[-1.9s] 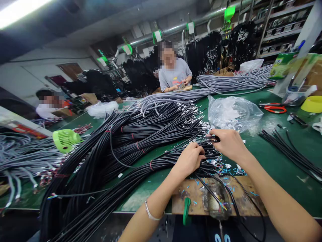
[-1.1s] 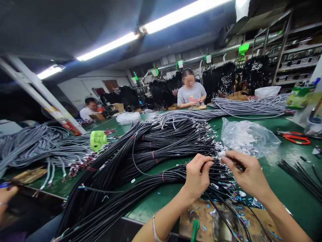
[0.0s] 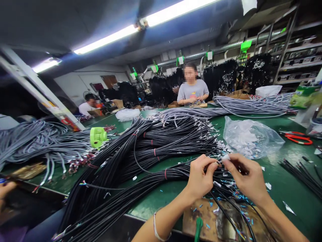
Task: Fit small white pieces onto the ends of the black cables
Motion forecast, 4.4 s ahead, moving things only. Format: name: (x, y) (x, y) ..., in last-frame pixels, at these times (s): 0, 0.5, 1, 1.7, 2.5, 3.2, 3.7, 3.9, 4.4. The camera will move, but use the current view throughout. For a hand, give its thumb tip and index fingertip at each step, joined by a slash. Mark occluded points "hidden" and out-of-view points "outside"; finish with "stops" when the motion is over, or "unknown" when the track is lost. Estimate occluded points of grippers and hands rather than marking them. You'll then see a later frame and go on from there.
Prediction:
black thread snips: (241, 168) (233, 154) (239, 162) (242, 167) (244, 174) (244, 166) (243, 168) (241, 159) (238, 171)
black cable with stripped end: (214, 163) (204, 159) (213, 152) (211, 160) (217, 171) (214, 163) (217, 168) (217, 163) (210, 162)
left hand: (216, 162)/(221, 166) (211, 157)/(211, 158) (221, 155)/(218, 153) (215, 155)/(220, 165) (221, 171)/(221, 175) (219, 162)/(221, 163) (223, 169)/(223, 171) (225, 165)/(226, 156) (209, 166)/(221, 170)
right hand: (224, 161)/(225, 164) (225, 154)/(223, 145) (227, 156)/(225, 153) (230, 161)/(227, 158) (227, 174)/(230, 182) (229, 159)/(232, 165) (227, 165)/(230, 169) (224, 159)/(227, 168) (226, 169)/(220, 161)

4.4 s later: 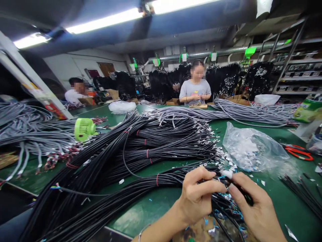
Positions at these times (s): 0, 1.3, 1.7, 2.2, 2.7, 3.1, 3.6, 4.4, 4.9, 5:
black thread snips: (245, 194) (246, 195) (251, 185) (239, 200) (251, 185) (264, 176) (245, 210) (234, 199) (273, 176) (261, 185)
black cable with stripped end: (212, 179) (211, 180) (215, 183) (219, 182) (217, 187) (213, 184) (211, 186) (214, 184) stops
left hand: (211, 184)/(226, 193) (217, 175)/(219, 192) (223, 183)/(225, 184) (221, 181)/(224, 183) (232, 194)/(219, 193) (226, 187)/(220, 192) (229, 194)/(220, 200) (224, 184)/(222, 190) (226, 186)/(226, 192) (225, 185)/(225, 189)
right hand: (230, 188)/(223, 177) (231, 187)/(228, 182) (230, 179)/(234, 186) (234, 186)/(225, 183) (228, 181)/(238, 200) (244, 168)/(248, 185) (224, 205)/(234, 226) (233, 186)/(231, 192) (255, 168)/(256, 168) (243, 174)/(242, 172)

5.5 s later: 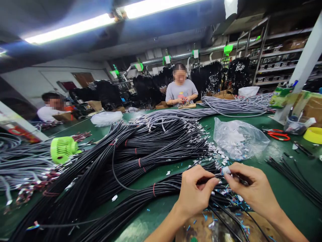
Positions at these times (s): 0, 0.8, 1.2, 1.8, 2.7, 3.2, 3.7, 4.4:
black thread snips: (242, 179) (241, 187) (243, 185) (240, 182) (245, 193) (242, 190) (242, 179) (238, 187)
left hand: (217, 179)/(216, 183) (214, 179)/(213, 186) (213, 180)/(215, 186) (212, 177)/(216, 189) (213, 180)/(217, 179) (208, 180)/(214, 183) (206, 175)/(210, 175) (204, 178)/(209, 176)
right hand: (224, 174)/(225, 180) (226, 177)/(224, 174) (228, 177)/(227, 180) (224, 180)/(225, 186) (224, 182)/(227, 187) (224, 181)/(224, 182) (228, 178)/(224, 166) (221, 180)/(214, 176)

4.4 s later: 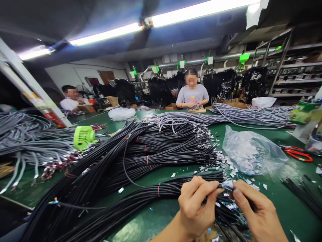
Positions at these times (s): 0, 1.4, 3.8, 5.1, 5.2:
black thread snips: (251, 204) (257, 202) (257, 176) (237, 204) (234, 207)
left hand: (215, 187)/(220, 186) (224, 187)/(221, 212) (221, 180)/(209, 197) (225, 182)/(216, 202) (227, 185)/(215, 204)
right hand: (232, 193)/(224, 187) (235, 196)/(239, 196) (244, 174)/(252, 183) (228, 195)/(227, 198) (230, 198)/(232, 206)

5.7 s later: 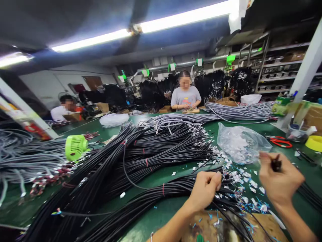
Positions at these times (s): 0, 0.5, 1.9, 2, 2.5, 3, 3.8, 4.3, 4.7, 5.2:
black thread snips: (276, 164) (244, 181) (245, 184) (246, 185) (253, 188) (245, 186) (247, 188) (255, 193) (252, 197) (249, 191)
black cable with stripped end: (217, 179) (218, 174) (216, 181) (217, 181) (217, 180) (220, 181) (220, 182) (220, 181) (221, 185) (221, 186)
left hand: (223, 172)/(215, 192) (219, 170)/(215, 191) (226, 179)/(226, 193) (228, 181)/(227, 191) (227, 182)/(226, 189) (220, 173)/(214, 194) (221, 176)/(214, 194) (223, 180)/(217, 197) (222, 180)/(217, 200) (220, 190)/(235, 184)
right hand: (255, 160)/(253, 161) (228, 176)/(225, 174) (229, 178)/(227, 181) (230, 178)/(227, 178) (233, 180)/(229, 175) (229, 181)/(224, 173) (227, 182)/(223, 169) (238, 182)/(234, 173) (233, 186)/(233, 171) (230, 184)/(229, 167)

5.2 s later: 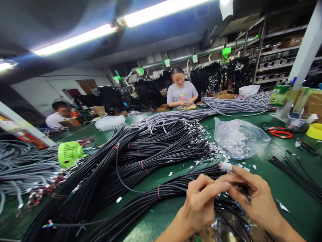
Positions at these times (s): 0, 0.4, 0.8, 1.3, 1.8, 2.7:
black thread snips: (245, 192) (249, 195) (246, 196) (242, 193) (242, 187) (253, 214)
black cable with stripped end: (214, 188) (214, 182) (212, 181) (214, 182) (214, 184) (217, 194)
left hand: (215, 191)/(229, 185) (217, 188)/(220, 175) (217, 187)/(223, 176) (217, 183)/(223, 174) (219, 189)/(224, 190) (221, 196)/(227, 203)
right hand: (225, 185)/(222, 167) (228, 185)/(228, 167) (228, 183)/(226, 168) (223, 181)/(220, 167) (223, 180)/(220, 167) (231, 193)/(227, 183)

